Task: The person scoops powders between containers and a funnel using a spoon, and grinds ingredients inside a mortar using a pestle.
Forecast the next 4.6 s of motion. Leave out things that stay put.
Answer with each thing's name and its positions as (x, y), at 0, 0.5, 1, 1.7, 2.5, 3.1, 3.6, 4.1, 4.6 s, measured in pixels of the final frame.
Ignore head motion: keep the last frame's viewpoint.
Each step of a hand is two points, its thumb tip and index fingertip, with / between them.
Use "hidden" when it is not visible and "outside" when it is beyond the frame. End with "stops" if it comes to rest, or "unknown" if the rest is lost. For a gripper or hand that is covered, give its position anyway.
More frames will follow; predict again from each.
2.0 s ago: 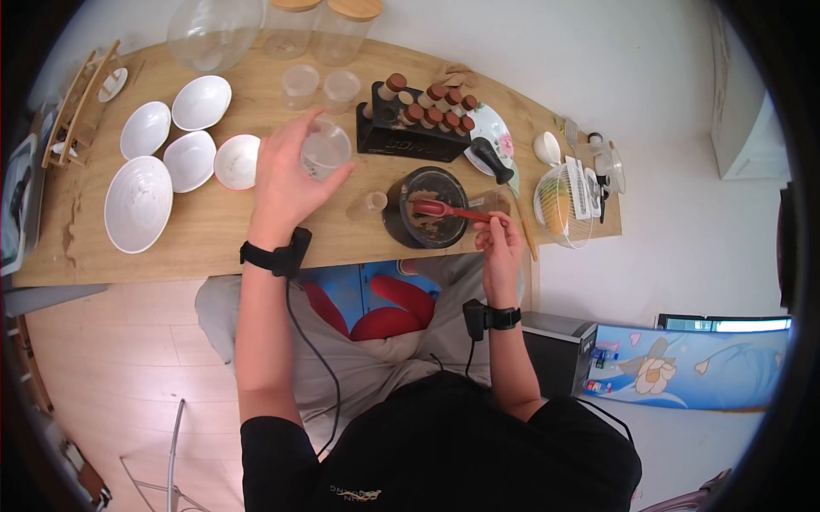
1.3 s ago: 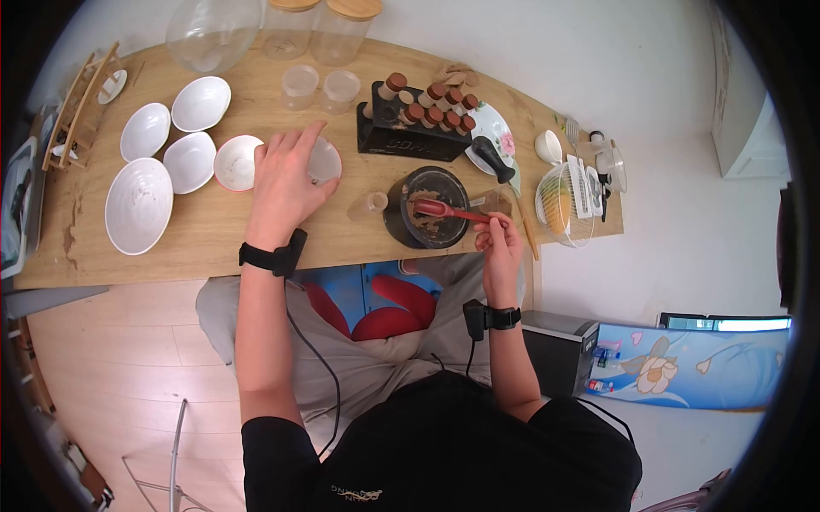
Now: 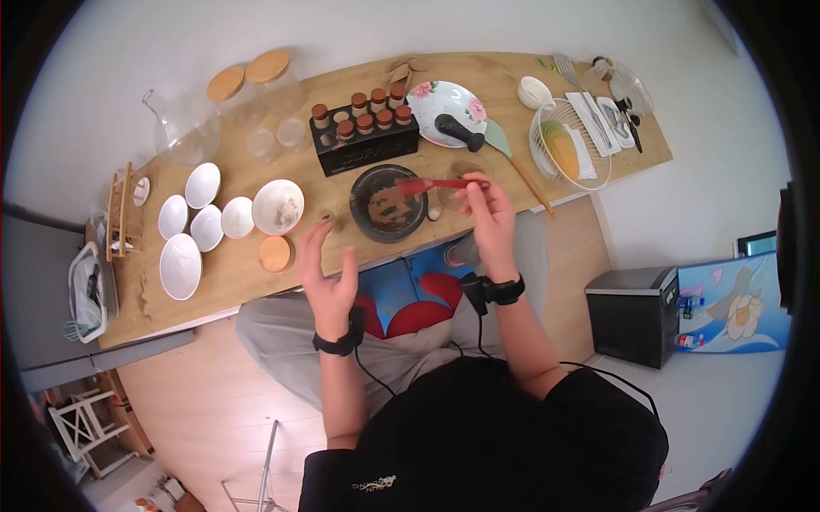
red spoon: (433, 184) (526, 168) (494, 169) (491, 150) (488, 154) (491, 151) (468, 156) (515, 138) (490, 157)
left hand: (344, 248)/(324, 228) (388, 247)/(377, 212) (382, 235)/(353, 211) (371, 226)/(349, 211) (372, 228)/(351, 211) (380, 219)/(359, 202) stops
right hand: (471, 186)/(464, 177) (534, 177)/(534, 167) (502, 166)/(500, 158) (490, 141)/(489, 142) (495, 140)/(491, 143) (510, 129)/(503, 133) (477, 145)/(473, 144) (527, 125)/(523, 125) (496, 143)/(492, 145)

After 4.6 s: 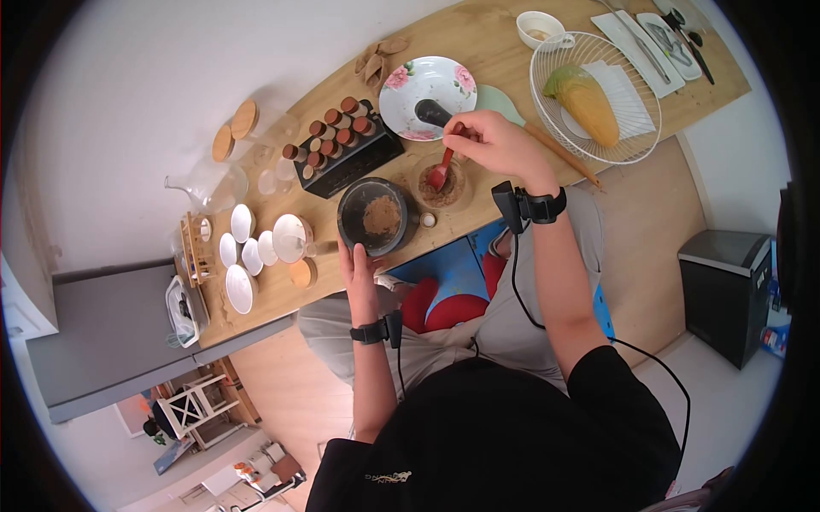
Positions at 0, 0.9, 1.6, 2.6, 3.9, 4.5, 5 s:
red spoon: (446, 160) (451, 157) (434, 148) (448, 151) (444, 164) (450, 150) (443, 141)
right hand: (448, 141)/(449, 142) (461, 125)/(460, 131) (454, 112)/(451, 120) (458, 121)/(460, 122) (445, 135)/(447, 141) (466, 111)/(462, 119) (465, 100)/(461, 109)

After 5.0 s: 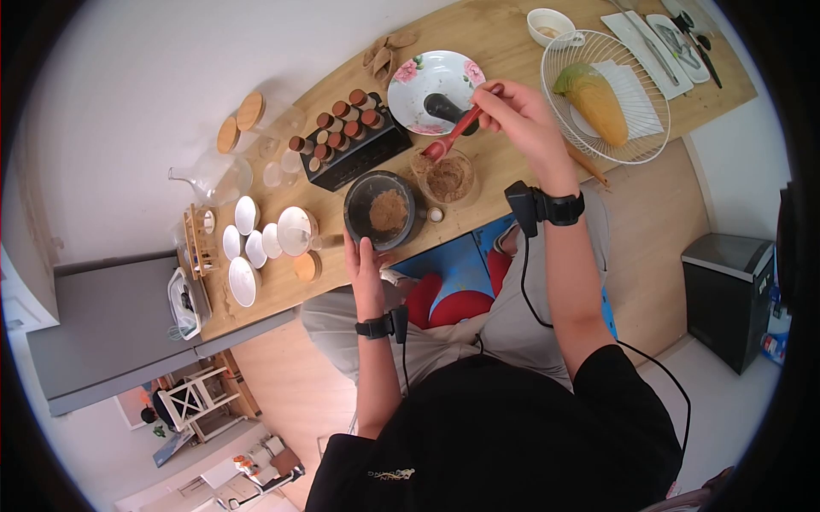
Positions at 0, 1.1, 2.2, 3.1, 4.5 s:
red spoon: (454, 136) (456, 161) (457, 161) (462, 146) (455, 153)
right hand: (477, 94)/(473, 104) (460, 139)/(463, 138) (465, 120)/(462, 130) (489, 96)/(481, 109) (473, 114)/(476, 115)

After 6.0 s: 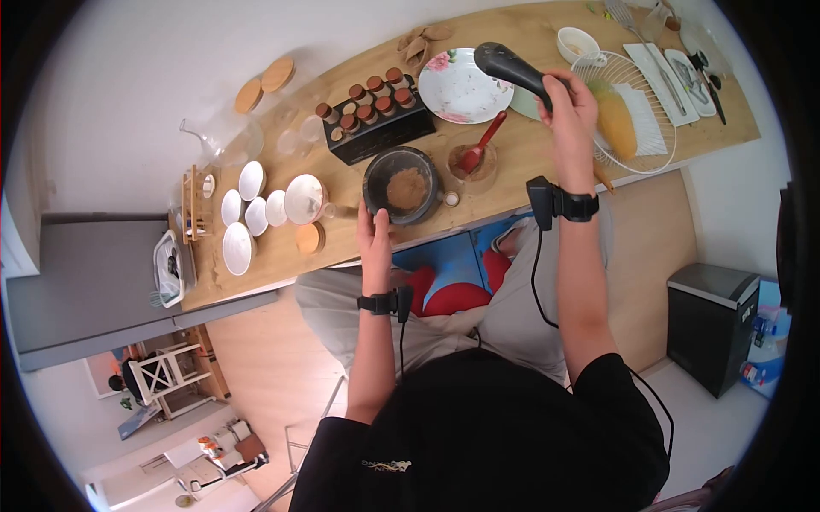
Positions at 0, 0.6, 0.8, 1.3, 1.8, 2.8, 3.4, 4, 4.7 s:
black stone pestle: (515, 72) (391, 187) (377, 200) (387, 184) (386, 184) (384, 182) (369, 180) (357, 194) (365, 186)
left hand: (381, 210)/(367, 194) (370, 200)/(360, 178) (372, 199)/(365, 176) stops
right hand: (541, 78)/(538, 76) (383, 187)/(394, 172) (374, 195)/(382, 180) (385, 159)/(395, 151) (358, 186)/(359, 178) (377, 156)/(381, 150) (372, 160)/(374, 153) (364, 179)/(364, 174) (373, 169)/(373, 164)

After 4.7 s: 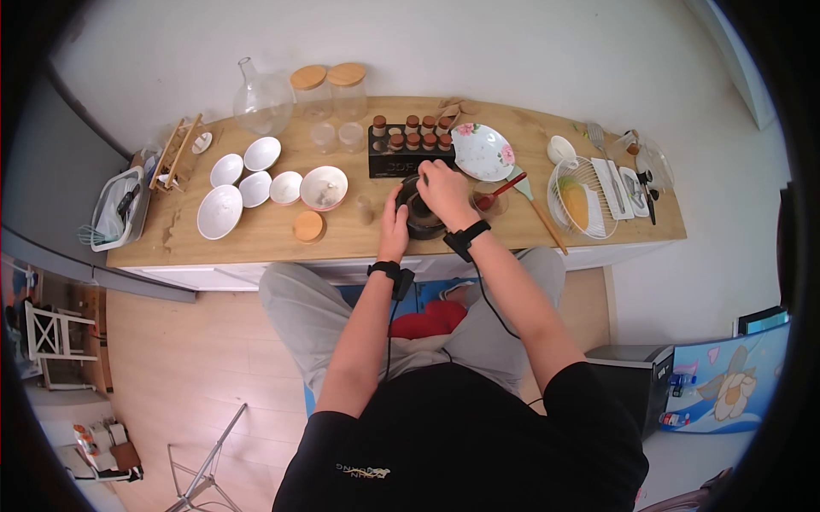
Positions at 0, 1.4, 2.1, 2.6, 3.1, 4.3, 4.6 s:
black stone pestle: (413, 189) (429, 197) (432, 196) (407, 190) (403, 195) (427, 204) (404, 192)

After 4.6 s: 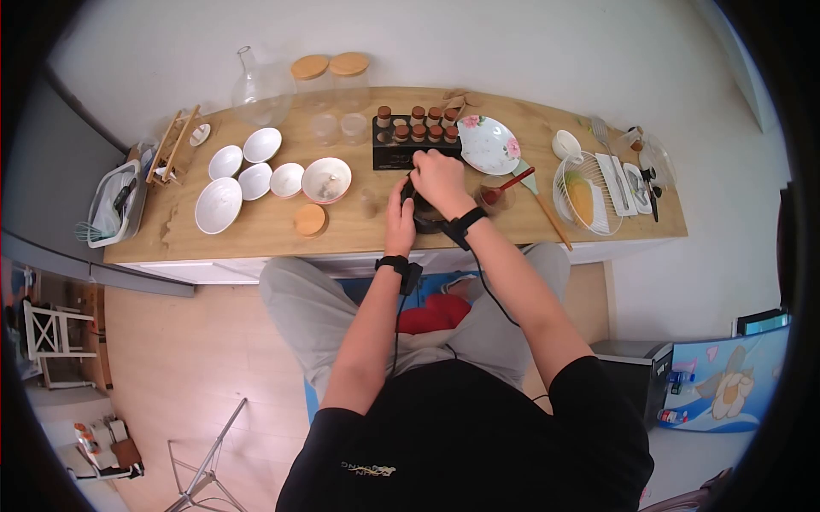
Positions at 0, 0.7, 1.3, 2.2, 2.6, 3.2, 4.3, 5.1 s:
black stone pestle: (410, 186) (412, 183) (418, 185) (428, 188) (410, 188) (412, 187) (437, 199) (414, 189)
right hand: (417, 170)/(422, 167) (422, 170)/(426, 167) (413, 178)/(417, 174) (433, 168)/(436, 166) (418, 185)/(420, 180) (422, 188)/(426, 184) (442, 186)/(445, 183) (425, 190)/(427, 186)

